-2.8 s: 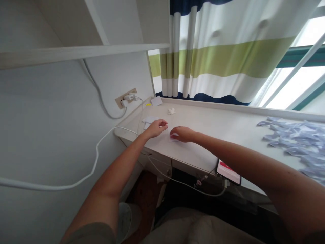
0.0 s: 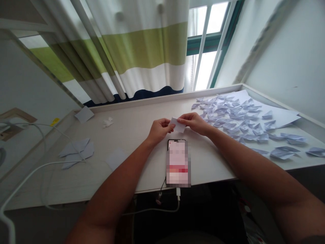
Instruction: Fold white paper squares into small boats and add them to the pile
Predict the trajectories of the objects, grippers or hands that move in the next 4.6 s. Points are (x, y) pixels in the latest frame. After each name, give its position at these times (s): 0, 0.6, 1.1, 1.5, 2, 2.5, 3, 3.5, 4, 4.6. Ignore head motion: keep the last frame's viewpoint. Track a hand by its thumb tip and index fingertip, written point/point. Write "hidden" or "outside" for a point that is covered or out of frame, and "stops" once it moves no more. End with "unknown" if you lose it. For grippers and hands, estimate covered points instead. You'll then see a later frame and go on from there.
white paper square: (178, 126) (176, 123) (176, 125) (174, 122) (172, 121) (170, 119) (171, 116) (170, 120) (172, 114) (173, 117)
left hand: (178, 124)/(174, 124) (175, 120)/(173, 126) (176, 123)/(173, 127) (173, 120)/(172, 125) (171, 118)/(169, 123) (171, 116)/(167, 122) (171, 117)/(166, 117) (170, 120)/(167, 114) (173, 118)/(170, 119) (174, 119)/(171, 121)
right hand: (176, 120)/(177, 124) (176, 118)/(178, 122) (177, 116)/(179, 121) (176, 119)/(178, 125) (172, 118)/(180, 128) (173, 121)/(177, 124) (172, 127)/(169, 122) (176, 122)/(172, 121) (178, 118)/(177, 117) (174, 120)/(181, 117)

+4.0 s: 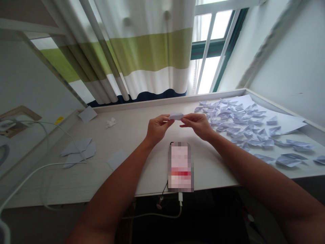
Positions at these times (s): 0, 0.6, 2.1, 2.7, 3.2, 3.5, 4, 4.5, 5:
white paper square: (176, 117) (177, 119) (176, 122) (179, 125) (178, 124) (178, 122) (176, 125) stops
left hand: (177, 121)/(174, 121) (178, 122)/(174, 124) (181, 123)/(176, 125) (184, 126)/(180, 129) (182, 122)/(178, 128) (182, 123)/(178, 127) (183, 125)/(179, 127) (179, 121)/(176, 126) (180, 123)/(179, 125)
right hand: (181, 120)/(181, 120) (178, 122)/(185, 120) (179, 119)/(178, 124) (179, 117)/(182, 129) (177, 123)/(181, 132) (177, 123)/(182, 130) (177, 123)/(181, 128) (176, 123)/(173, 121) (178, 123)/(177, 123)

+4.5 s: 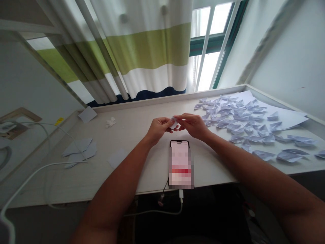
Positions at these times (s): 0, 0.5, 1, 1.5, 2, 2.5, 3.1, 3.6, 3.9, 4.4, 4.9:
right hand: (176, 121)/(172, 120) (177, 121)/(177, 121) (176, 120)/(178, 121) (177, 119)/(178, 123) (175, 121)/(178, 123) (178, 120)/(179, 121) (177, 120)/(177, 121) (176, 122)/(177, 117) (176, 122)/(177, 118) (176, 120)/(177, 118) (176, 120)/(178, 124)

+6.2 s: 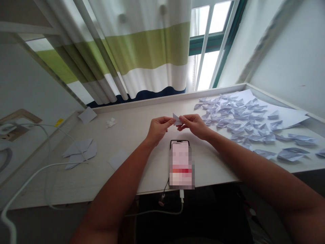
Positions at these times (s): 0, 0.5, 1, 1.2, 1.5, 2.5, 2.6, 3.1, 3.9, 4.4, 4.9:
left hand: (178, 119)/(175, 121) (178, 118)/(176, 121) (178, 116)/(174, 123) (178, 118)/(175, 123) (178, 118)/(175, 122) (179, 118)/(175, 119) (179, 118)/(176, 120) (182, 124)/(183, 121) (179, 122)/(176, 125) (176, 117)/(171, 120) (175, 116)/(174, 120)
right hand: (179, 117)/(174, 124) (176, 119)/(176, 128) (174, 123)/(174, 123) (174, 123)/(176, 125) (174, 122)/(175, 125) (175, 122)/(175, 126) (174, 123)/(176, 125) (177, 118)/(180, 122) (176, 121)/(176, 118) (176, 119)/(174, 119) (176, 126)/(170, 121)

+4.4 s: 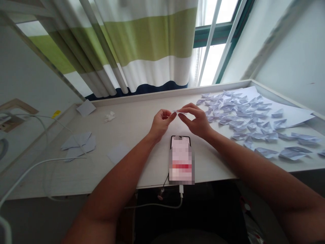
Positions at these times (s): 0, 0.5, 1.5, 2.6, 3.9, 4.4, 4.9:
white paper square: (178, 113) (175, 119) (173, 119) (179, 114) (176, 115) (176, 117) (178, 116)
right hand: (178, 115)/(175, 114) (177, 122)/(172, 116) (175, 124)/(173, 124) (179, 114)/(181, 115) (178, 117)/(182, 114) (178, 116)/(182, 121) (180, 113)/(180, 114)

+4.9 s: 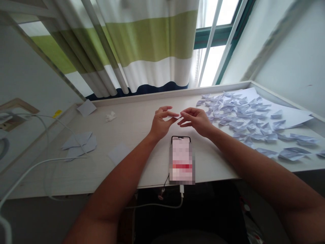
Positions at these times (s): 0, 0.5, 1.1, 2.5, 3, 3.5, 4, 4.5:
left hand: (177, 118)/(177, 115) (179, 115)/(176, 115) (180, 117)/(171, 118) (181, 114)/(178, 115) (179, 111)/(173, 112) (182, 118)/(178, 120) (180, 117)/(174, 114) (180, 118)/(172, 113)

